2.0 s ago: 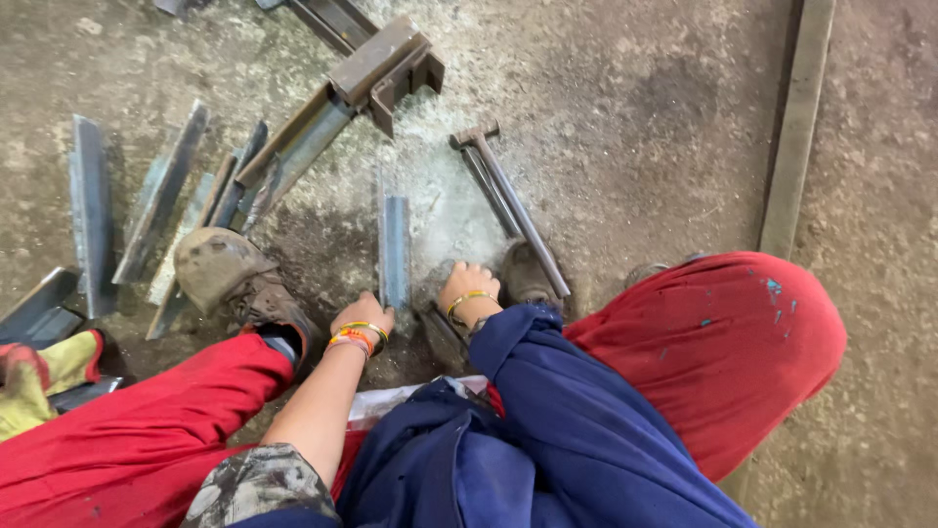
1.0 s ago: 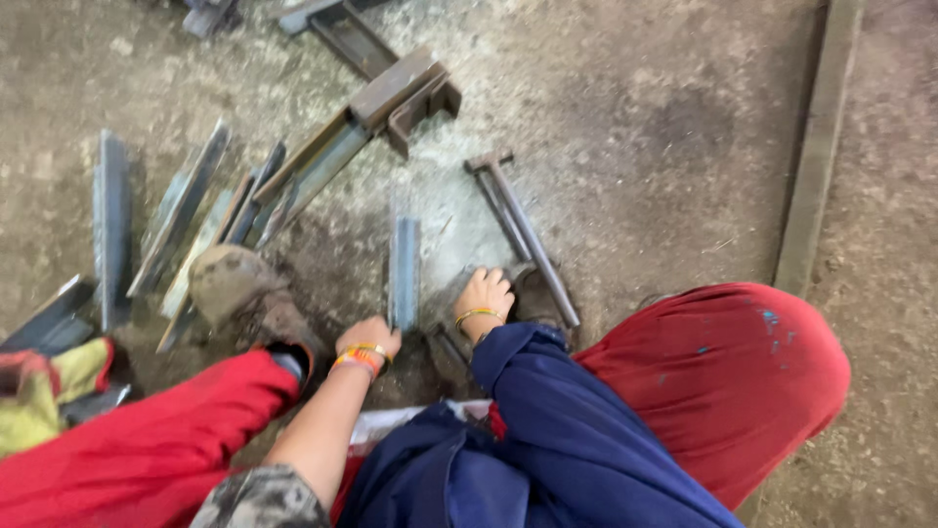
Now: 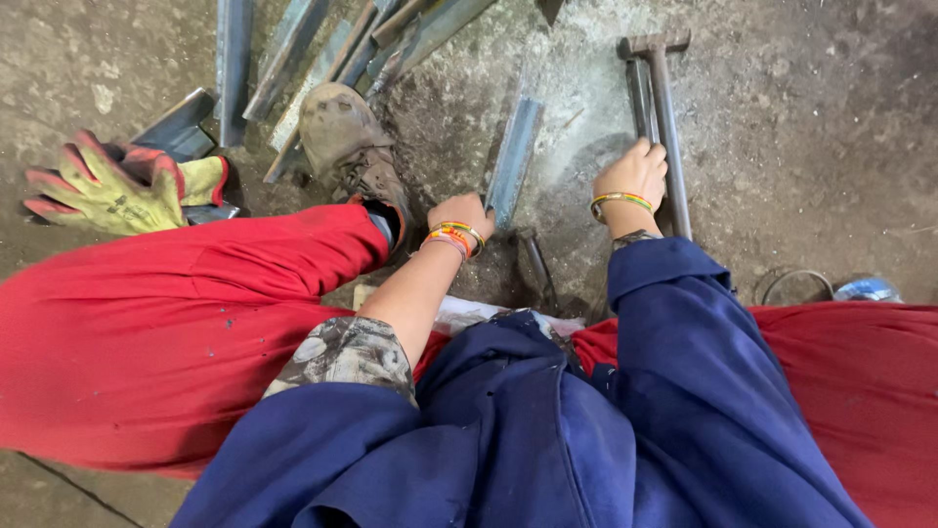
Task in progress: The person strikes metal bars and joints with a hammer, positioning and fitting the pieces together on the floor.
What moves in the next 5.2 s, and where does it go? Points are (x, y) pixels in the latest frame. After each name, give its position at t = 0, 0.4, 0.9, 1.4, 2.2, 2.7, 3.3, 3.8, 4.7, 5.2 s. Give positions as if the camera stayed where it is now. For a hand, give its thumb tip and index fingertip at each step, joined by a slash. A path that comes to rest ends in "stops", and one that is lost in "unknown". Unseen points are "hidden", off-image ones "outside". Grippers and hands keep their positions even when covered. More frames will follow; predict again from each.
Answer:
short steel angle iron: (511, 158) (505, 160) (507, 165) (516, 155) (525, 154) (525, 148) (526, 152) (527, 147) (519, 151) (519, 151)
steel chisel bar: (643, 120) (647, 133) (593, 144) (540, 180) (551, 169) (551, 142) (547, 167) (551, 137) (536, 156) (537, 134)
left hand: (492, 215)/(474, 214) (487, 222)/(470, 220) (485, 233)/(476, 228) (503, 225)/(493, 202) (508, 218)/(504, 206) (511, 219)/(506, 206) (513, 220)/(506, 207) (516, 220)/(511, 214) stops
right hand: (618, 168)/(642, 149) (642, 159)/(666, 154) (585, 153)/(578, 157) (540, 184)/(531, 199) (543, 168)/(548, 154) (544, 149)/(549, 138) (538, 175)/(546, 160) (542, 147)/(553, 136) (530, 174)/(540, 162) (527, 148)/(541, 140)

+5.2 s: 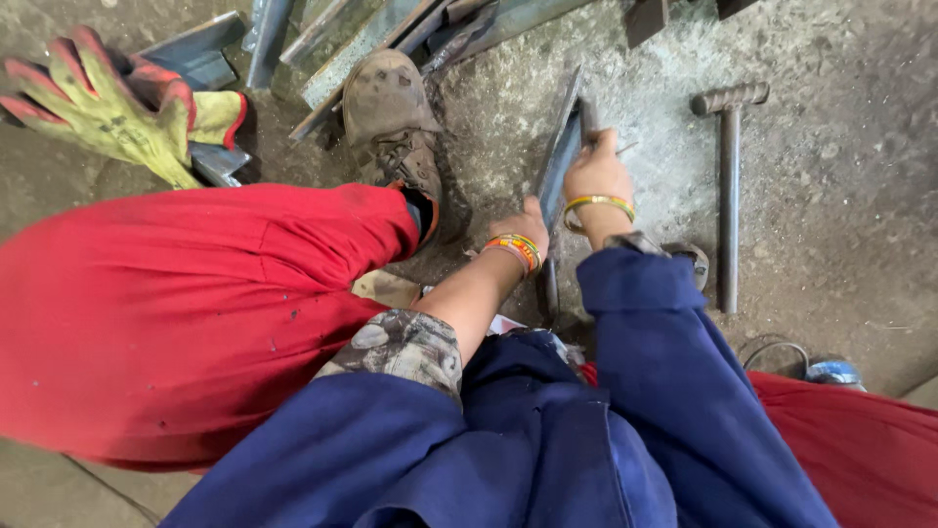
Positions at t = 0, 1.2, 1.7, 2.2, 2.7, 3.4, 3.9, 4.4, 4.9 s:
steel chisel bar: (591, 142) (580, 163) (587, 164) (597, 156) (592, 163) (582, 170) (591, 140) (582, 159) (582, 156)
left hand: (533, 220)/(526, 213) (537, 223)/(527, 206) (542, 231)/(526, 207) (539, 220)/(529, 206) (539, 224)/(527, 204) (541, 231)/(522, 194) (538, 214)/(531, 209) stops
right hand: (583, 157)/(597, 151) (570, 178)/(584, 167) (583, 172)/(594, 162) (595, 168)/(607, 157) (591, 171)/(606, 161) (570, 186)/(591, 167) (578, 155)/(600, 138) (570, 181)/(589, 159) (573, 173)/(590, 156)

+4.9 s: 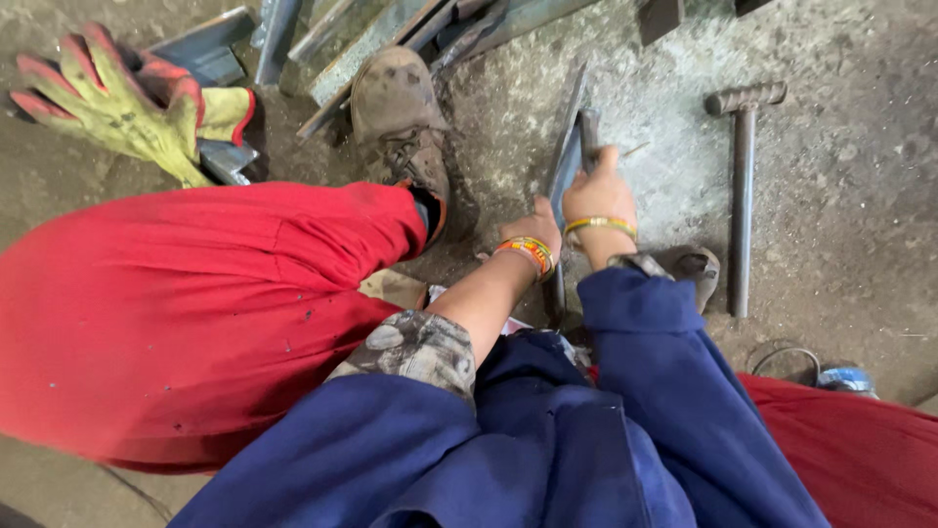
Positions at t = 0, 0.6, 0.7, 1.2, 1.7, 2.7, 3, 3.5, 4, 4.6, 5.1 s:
steel chisel bar: (591, 157) (589, 156) (592, 150) (596, 136) (590, 153) (590, 146) (587, 152) (586, 132) (583, 153) (600, 174) (609, 197)
left hand: (546, 216)/(537, 206) (546, 216)/(534, 204) (544, 216)/(532, 203) (545, 213)/(536, 203) (545, 228)/(533, 206) (548, 226)/(530, 198) (552, 236)/(532, 198) (544, 215)/(531, 200) (550, 235)/(529, 195) (545, 236)/(529, 196) (556, 173)/(525, 159)
right hand: (581, 174)/(598, 156) (576, 178)/(591, 159) (580, 169)/(593, 149) (585, 155)/(606, 134) (581, 177)/(594, 157) (577, 175)/(591, 152) (579, 177)/(593, 153) (579, 155)/(592, 134) (570, 183)/(584, 162) (593, 195)/(611, 172) (604, 223)/(623, 195)

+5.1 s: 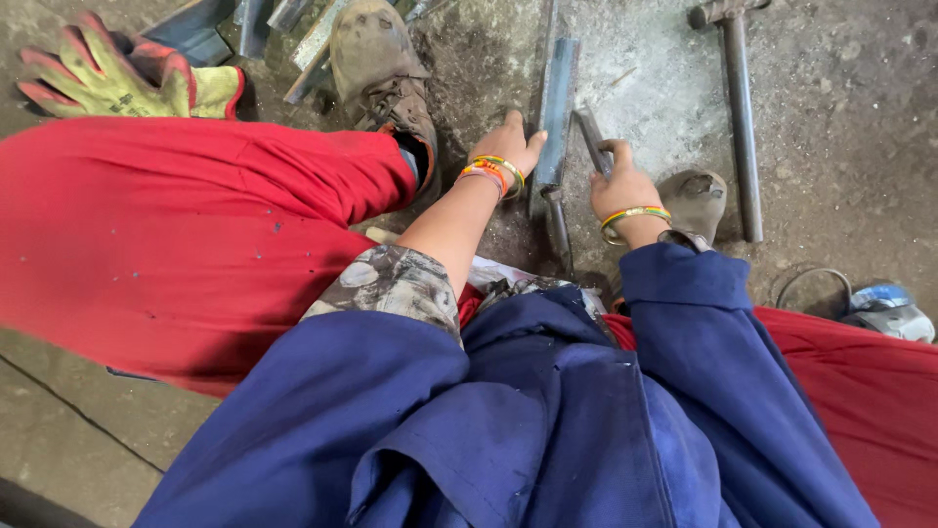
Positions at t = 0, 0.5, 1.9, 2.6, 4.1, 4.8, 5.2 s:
short steel angle iron: (554, 107) (549, 127) (566, 40) (545, 25) (532, 24) (536, 25) (551, 32)
steel chisel bar: (598, 151) (593, 193) (676, 32) (598, 37) (661, 0) (579, 80) (597, 58)
left hand: (544, 134)/(514, 128) (548, 100)/(525, 99) (556, 73)/(536, 17) (541, 59)/(510, 15) (540, 65)/(493, 19) (543, 61)/(507, 25) (546, 82)/(518, 26)
right hand: (596, 176)/(612, 148) (589, 217)/(614, 213) (615, 97)/(679, 63) (579, 113)/(615, 98) (603, 90)/(642, 69) (568, 119)/(595, 114) (586, 108)/(612, 104)

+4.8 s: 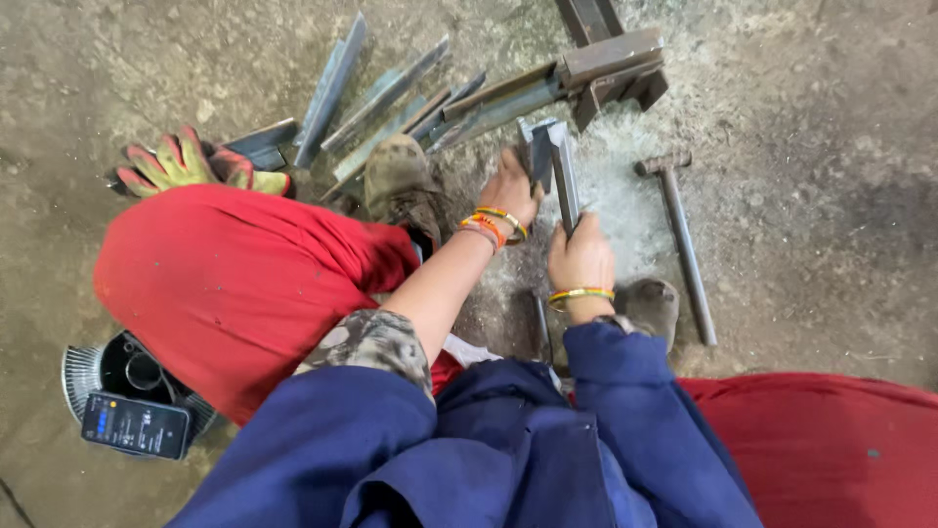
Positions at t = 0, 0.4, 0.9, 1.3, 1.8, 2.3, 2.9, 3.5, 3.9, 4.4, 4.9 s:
steel chisel bar: (566, 188) (577, 174) (591, 196) (577, 157) (550, 169) (549, 180) (582, 162) (610, 144) (562, 199) (563, 206) (569, 179)
left hand: (541, 177)/(515, 153) (543, 192)/(523, 153) (541, 188)/(515, 148) (539, 187)/(518, 151) (533, 184)/(511, 147) (532, 184)/(513, 151) (534, 179)/(508, 145) (534, 182)/(500, 145) (538, 185)/(514, 146) (548, 188)/(532, 144) (550, 188)/(528, 146)
right hand: (558, 214)/(579, 213) (571, 206)/(590, 206) (574, 221)/(596, 226) (573, 198)/(595, 188) (559, 204)/(576, 202) (556, 223)/(576, 214) (578, 207)/(596, 200) (584, 193)/(606, 187) (565, 237)/(580, 233) (562, 237)/(578, 232) (567, 220)/(583, 212)

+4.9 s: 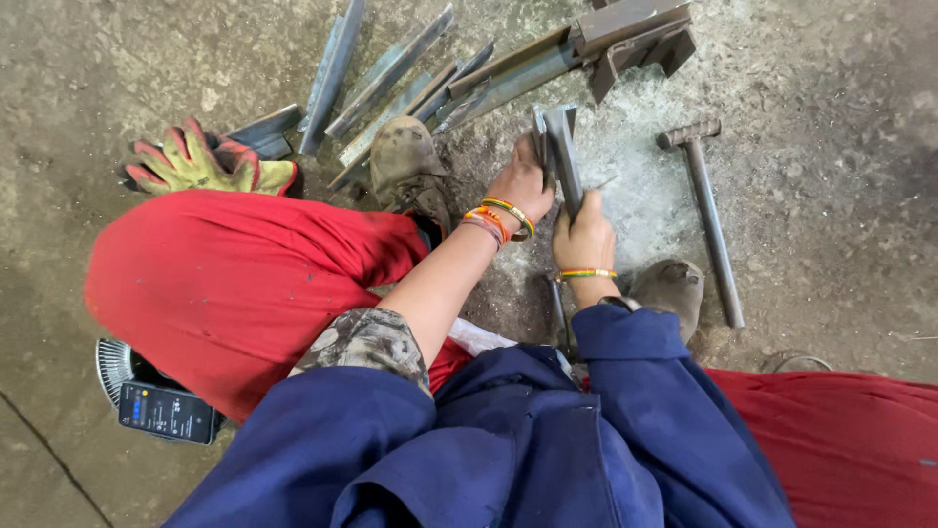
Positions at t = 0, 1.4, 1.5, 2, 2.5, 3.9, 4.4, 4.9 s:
short steel angle iron: (547, 144) (541, 151) (546, 152) (554, 155) (553, 153) (558, 157) (557, 157) (568, 172)
steel chisel bar: (567, 169) (560, 197) (569, 181) (573, 188) (571, 190) (572, 199) (574, 188) (580, 200)
left hand: (548, 179)/(523, 135) (541, 188)/(519, 141) (545, 188)/(521, 141) (546, 186)/(527, 139) (547, 185)/(530, 136) (554, 194)/(538, 146) (552, 193)/(540, 146) (557, 194)/(547, 153)
right hand: (567, 212)/(583, 204) (559, 231)/(575, 223) (560, 219)/(576, 211) (557, 213)/(573, 208) (558, 225)/(573, 221) (564, 232)/(580, 227) (567, 230)/(582, 223) (571, 226)/(586, 224)

